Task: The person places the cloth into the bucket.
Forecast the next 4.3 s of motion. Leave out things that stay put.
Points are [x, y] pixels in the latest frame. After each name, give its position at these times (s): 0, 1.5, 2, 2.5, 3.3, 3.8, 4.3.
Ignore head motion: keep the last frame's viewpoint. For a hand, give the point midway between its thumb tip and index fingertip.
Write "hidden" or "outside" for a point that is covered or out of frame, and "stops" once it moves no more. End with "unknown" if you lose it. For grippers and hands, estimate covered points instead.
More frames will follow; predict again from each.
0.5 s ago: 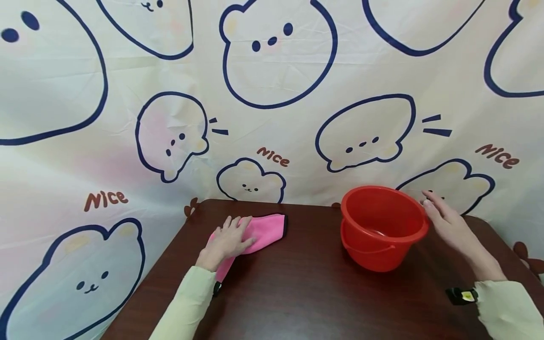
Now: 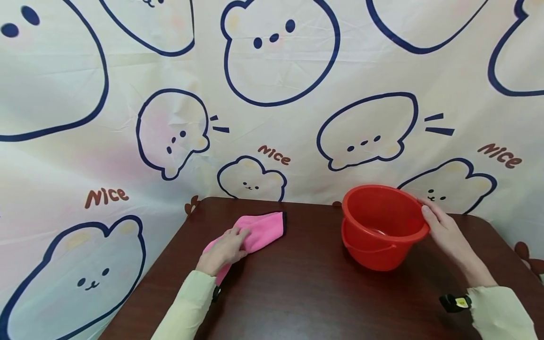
pink cloth with black trim: [248, 238] [259, 225] [282, 209] [306, 194] [361, 184] [388, 199] hidden
left hand: [245, 243] [249, 212] [271, 194] [290, 179] [342, 176] [371, 191] unknown

